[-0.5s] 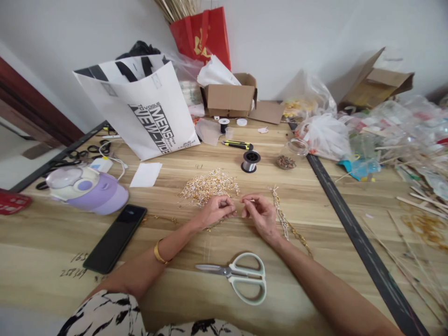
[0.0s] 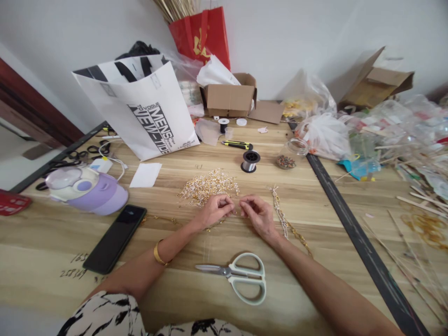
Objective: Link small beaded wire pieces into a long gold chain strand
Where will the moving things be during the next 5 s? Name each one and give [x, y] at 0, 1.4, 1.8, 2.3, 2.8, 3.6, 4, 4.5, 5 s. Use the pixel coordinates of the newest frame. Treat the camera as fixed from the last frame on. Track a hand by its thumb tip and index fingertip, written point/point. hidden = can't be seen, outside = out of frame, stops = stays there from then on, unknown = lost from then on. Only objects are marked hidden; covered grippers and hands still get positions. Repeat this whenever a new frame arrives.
right hand: [242, 204]/[240, 204] [240, 208]/[232, 206] [240, 207]/[234, 206] [240, 207]/[234, 206] [243, 203]/[238, 203] [242, 202]/[238, 197] [241, 205]/[236, 203] [238, 211]/[232, 209] [239, 207]/[233, 209]

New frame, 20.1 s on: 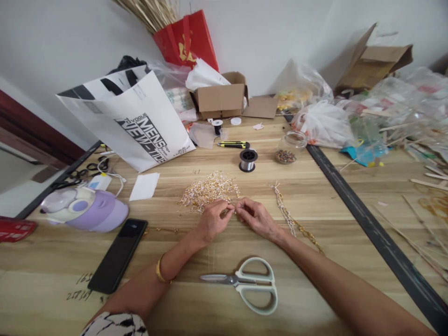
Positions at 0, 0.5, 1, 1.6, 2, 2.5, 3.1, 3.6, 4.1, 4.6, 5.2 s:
right hand: [237, 210]/[239, 214] [238, 210]/[239, 214] [238, 209]/[239, 214] [237, 210]/[239, 214] [238, 210]/[239, 213] [237, 210]/[236, 211] [238, 210]/[234, 207] [240, 211]/[232, 202] [240, 208]/[235, 202] [237, 211]/[237, 212] [238, 208]/[238, 212]

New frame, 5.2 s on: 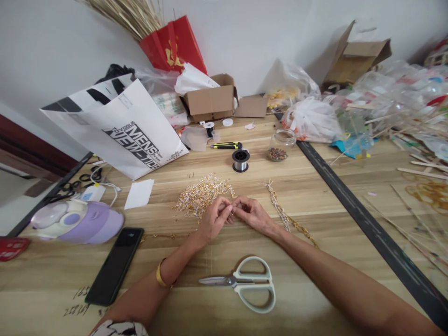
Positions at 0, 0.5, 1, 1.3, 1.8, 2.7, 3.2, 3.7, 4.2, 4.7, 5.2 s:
left hand: [233, 208]/[232, 209] [237, 215]/[234, 211] [238, 216]/[237, 214] [236, 213]/[232, 217] [233, 209]/[229, 215] [231, 207]/[228, 213] [229, 208]/[228, 212] [233, 211]/[231, 215] [234, 216]/[232, 219] [235, 218]/[230, 217] [234, 219]/[234, 219]
right hand: [231, 209]/[233, 213] [236, 203]/[236, 208] [238, 202]/[237, 207] [236, 204]/[236, 209] [239, 202]/[237, 198] [235, 209]/[232, 212] [230, 213]/[226, 209] [231, 210]/[229, 209] [231, 209]/[234, 213] [234, 205]/[236, 210] [231, 208]/[235, 214]

